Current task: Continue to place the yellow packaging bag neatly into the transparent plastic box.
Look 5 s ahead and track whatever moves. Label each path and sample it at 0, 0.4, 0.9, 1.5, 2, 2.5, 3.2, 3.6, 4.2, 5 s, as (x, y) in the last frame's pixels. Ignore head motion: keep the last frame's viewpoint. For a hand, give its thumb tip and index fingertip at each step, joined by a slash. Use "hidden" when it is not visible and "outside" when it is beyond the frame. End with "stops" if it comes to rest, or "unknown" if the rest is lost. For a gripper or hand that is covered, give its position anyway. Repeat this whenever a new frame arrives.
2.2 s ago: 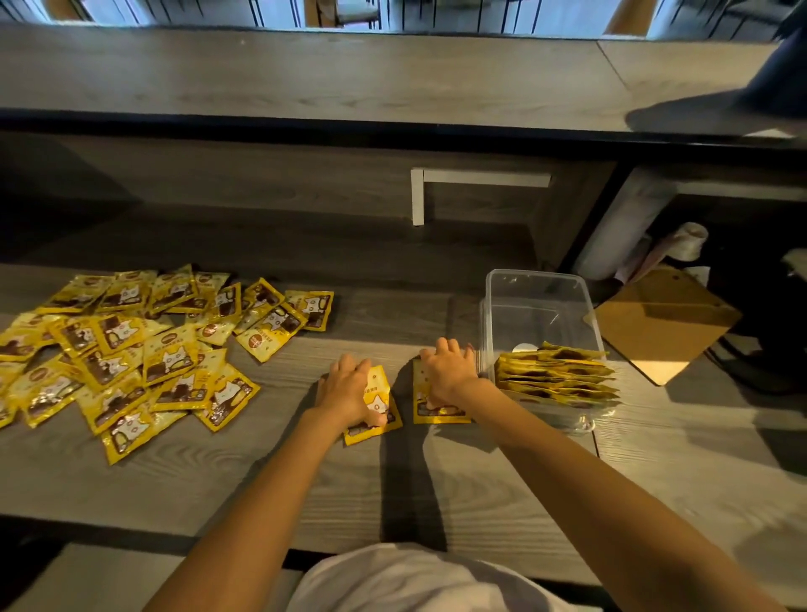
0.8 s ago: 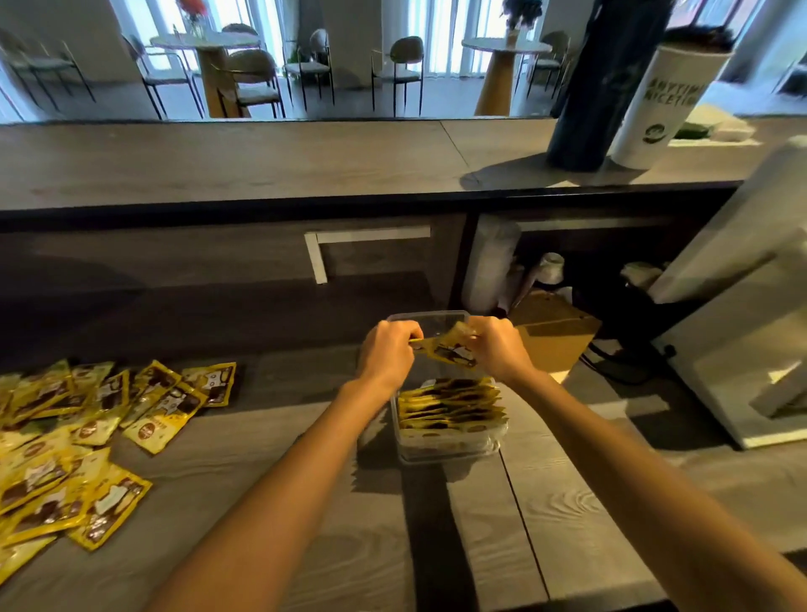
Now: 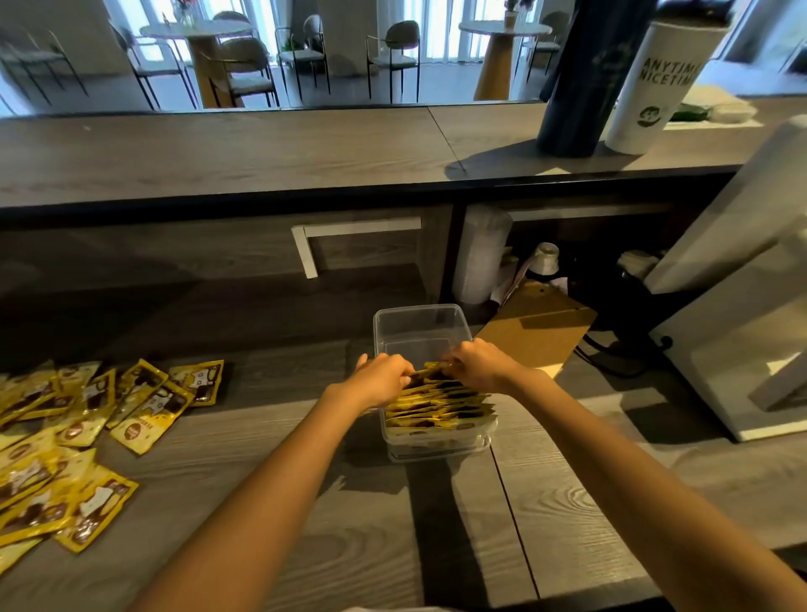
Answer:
yellow snack packet: (44, 501) (44, 501) (44, 501) (44, 501) (66, 488) (226, 462) (250, 479) (279, 366) (415, 351) (417, 373)
yellow snack packet: (96, 507) (96, 507) (96, 507) (96, 507) (120, 491) (287, 444) (304, 455) (330, 343) (437, 348) (438, 368)
left hand: (408, 376)/(414, 381) (409, 377)/(421, 382) (371, 353)/(381, 342) (84, 507)/(84, 489) (75, 533)/(75, 479) (228, 490)/(235, 456) (243, 479)/(227, 450) (255, 365)/(260, 353) (406, 348)/(419, 343) (403, 372)/(408, 390)
right hand: (445, 367)/(442, 370) (445, 365)/(441, 379) (415, 360)/(416, 353) (154, 506)/(149, 484) (173, 520)/(132, 483) (276, 482)/(295, 474) (305, 442)/(312, 415) (342, 341)/(335, 327) (450, 341)/(442, 343) (445, 361)/(435, 367)

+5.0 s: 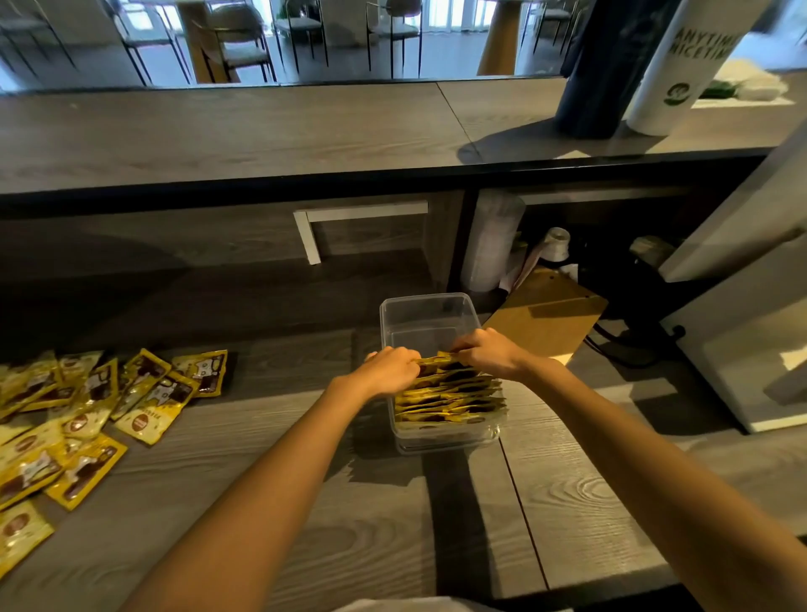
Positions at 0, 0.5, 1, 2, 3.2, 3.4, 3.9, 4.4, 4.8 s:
yellow snack packet: (86, 469) (86, 469) (86, 469) (125, 452) (319, 432) (321, 411) (414, 298) (452, 329) (443, 344)
yellow snack packet: outside outside outside outside (282, 459) (289, 439) (361, 317) (429, 341) (425, 352)
yellow snack packet: (18, 535) (18, 535) (18, 535) outside (193, 539) stops
left hand: (412, 364)/(417, 382) (421, 369)/(434, 356) (276, 349)/(288, 336) (69, 513)/(46, 473) (284, 465)/(256, 421) (278, 429)/(268, 406) (343, 315)/(353, 308) (416, 339)/(429, 336) (416, 360)/(425, 351)
right hand: (455, 353)/(444, 358) (450, 357)/(440, 363) (320, 355)/(320, 343) (151, 485)/(128, 461) (320, 437)/(339, 406) (332, 394)/(331, 396) (426, 295)/(419, 281) (457, 325)/(461, 323) (459, 340)/(447, 349)

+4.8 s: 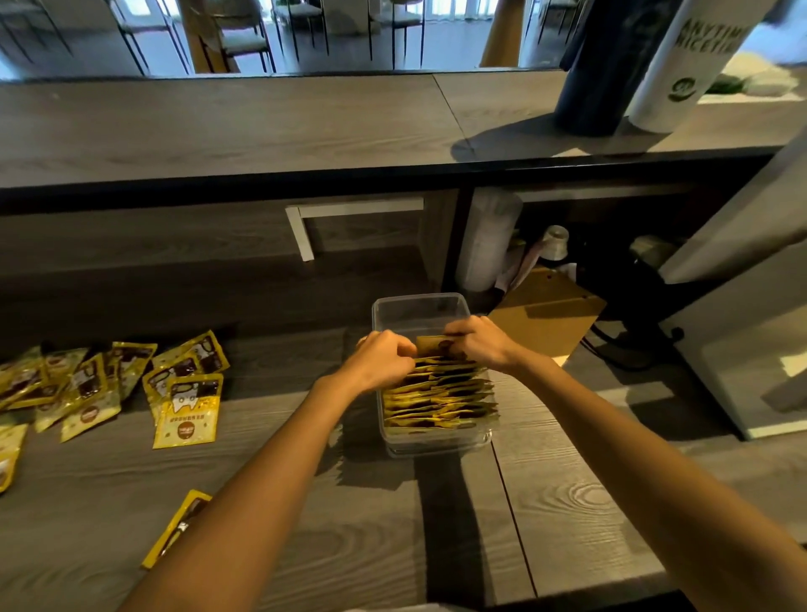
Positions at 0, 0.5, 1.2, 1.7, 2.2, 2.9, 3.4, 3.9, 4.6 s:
yellow snack packet: (179, 527) (179, 527) (179, 527) (179, 527) (219, 525) (280, 432) (292, 422) (315, 354) (445, 327)
yellow snack packet: (189, 410) (189, 410) (189, 410) (189, 410) (189, 410) (206, 404) (265, 437) (280, 368) (418, 337)
left hand: (407, 362)/(417, 352) (404, 363)/(414, 376) (391, 346)/(402, 335) (217, 440)/(213, 427) (230, 507)/(217, 497) (247, 436)/(223, 411) (267, 454)/(214, 410) (259, 367)/(259, 358) (402, 334)/(419, 332)
right hand: (452, 342)/(439, 351) (451, 343)/(443, 357) (433, 340)/(433, 357) (279, 435)/(267, 408) (269, 494)/(254, 466) (309, 414)/(319, 402) (322, 398)/(324, 382) (336, 325)/(334, 318) (456, 319)/(442, 309)

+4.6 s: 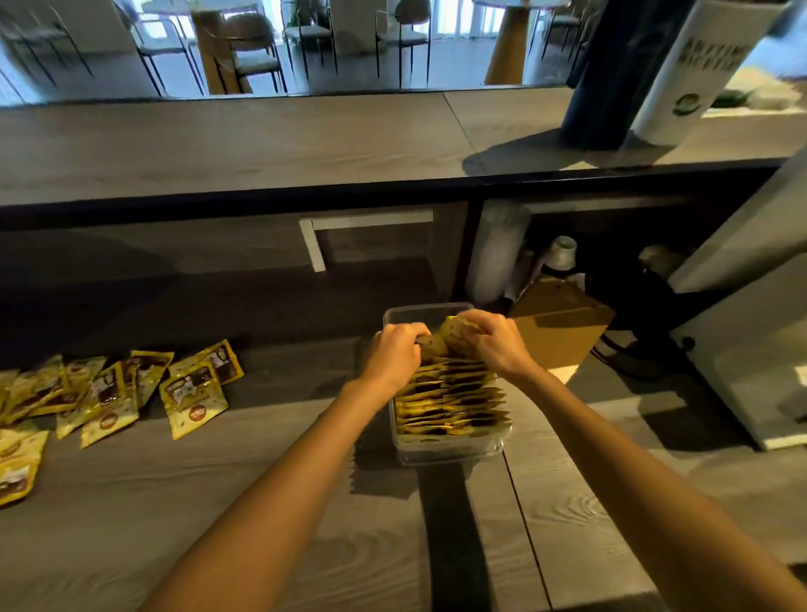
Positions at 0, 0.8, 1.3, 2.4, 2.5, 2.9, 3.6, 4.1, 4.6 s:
yellow snack packet: (456, 336) (450, 355) (443, 356) hidden hidden hidden hidden hidden hidden
yellow snack packet: (430, 346) (429, 362) (422, 361) hidden hidden hidden hidden hidden hidden
yellow snack packet: (193, 399) (193, 399) (193, 399) (185, 395) (192, 402) (246, 439) (281, 400) (418, 296) (454, 334)
yellow snack packet: (110, 421) (110, 421) (110, 421) (108, 417) (113, 418) (174, 432) (209, 404) (357, 311) (426, 340)
left hand: (414, 343)/(431, 341) (423, 359)/(423, 376) (410, 338)/(415, 339) (136, 432)/(130, 408) (144, 434)/(140, 411) (166, 448)/(147, 430) (189, 410)/(192, 403) (329, 313)/(339, 305) (408, 338)/(423, 340)
right hand: (467, 329)/(453, 319) (450, 347)/(446, 356) (444, 335)/(441, 349) (173, 452)/(174, 413) (181, 451)/(184, 419) (235, 437)/(273, 400) (290, 387)/(295, 389) (436, 302)/(430, 290) (460, 329)/(451, 331)

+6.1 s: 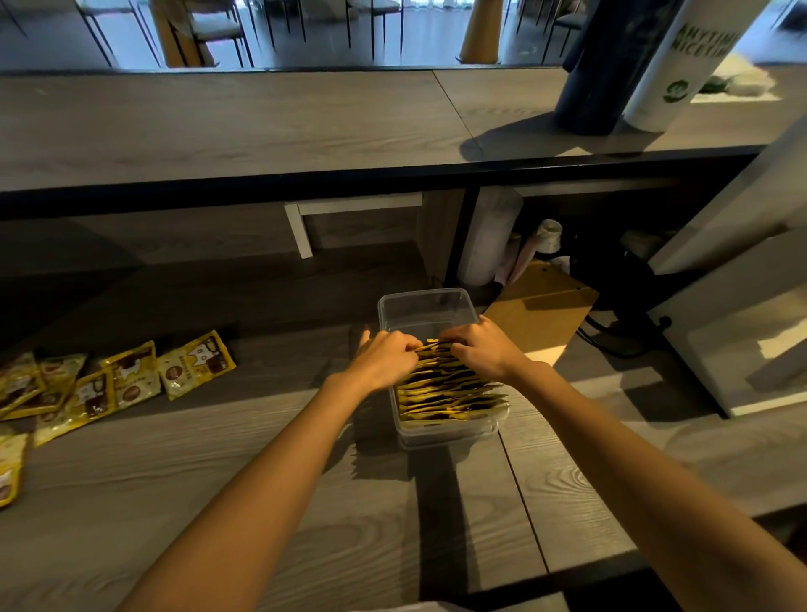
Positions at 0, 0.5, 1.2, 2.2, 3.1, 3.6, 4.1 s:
yellow snack packet: (132, 375) (132, 375) (136, 374) (198, 448) (302, 325) (424, 304) (428, 332)
yellow snack packet: (195, 363) (195, 363) (195, 363) (275, 435) (359, 325) (450, 298) (445, 328)
left hand: (411, 351)/(427, 347) (295, 329)/(307, 318) (154, 422)/(147, 394) (196, 448)/(172, 427) (266, 324)/(283, 321) (404, 305)/(427, 297) (418, 334)/(426, 339)
right hand: (450, 341)/(437, 341) (361, 346)/(352, 322) (185, 423)/(194, 390) (262, 428)/(276, 399) (363, 312)/(359, 294) (469, 304)/(448, 282) (449, 325)/(434, 325)

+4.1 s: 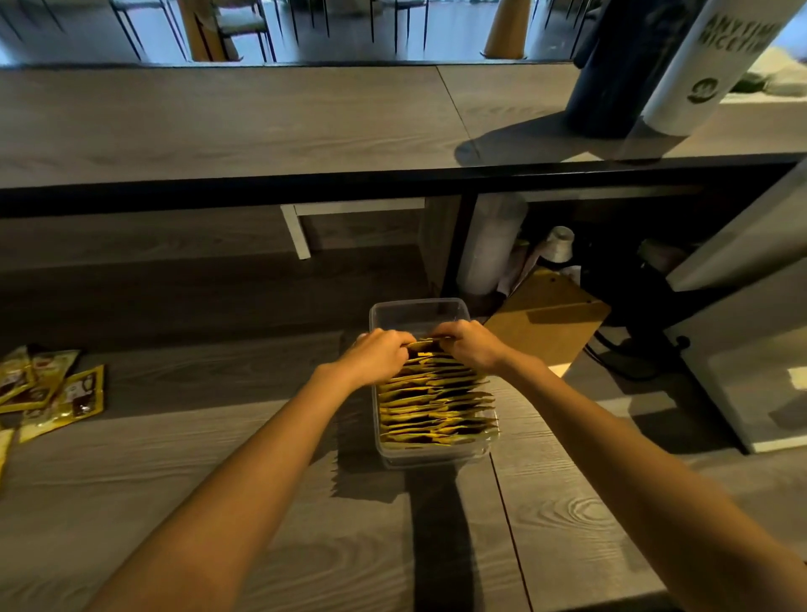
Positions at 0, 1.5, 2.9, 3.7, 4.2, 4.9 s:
yellow snack packet: (63, 403) (63, 403) (62, 402) (194, 467) (233, 441) (426, 310)
yellow snack packet: outside outside (1, 465) (124, 488) (171, 429) (386, 313)
left hand: (408, 347)/(417, 352) (398, 357)/(407, 331) outside/(1, 454) (94, 493)/(98, 435) (117, 431)/(138, 410) (352, 314)/(374, 296)
right hand: (442, 339)/(427, 337) (436, 347)/(432, 351) (60, 461)/(55, 413) (159, 484)/(190, 408) (222, 423)/(237, 401) (434, 307)/(425, 295)

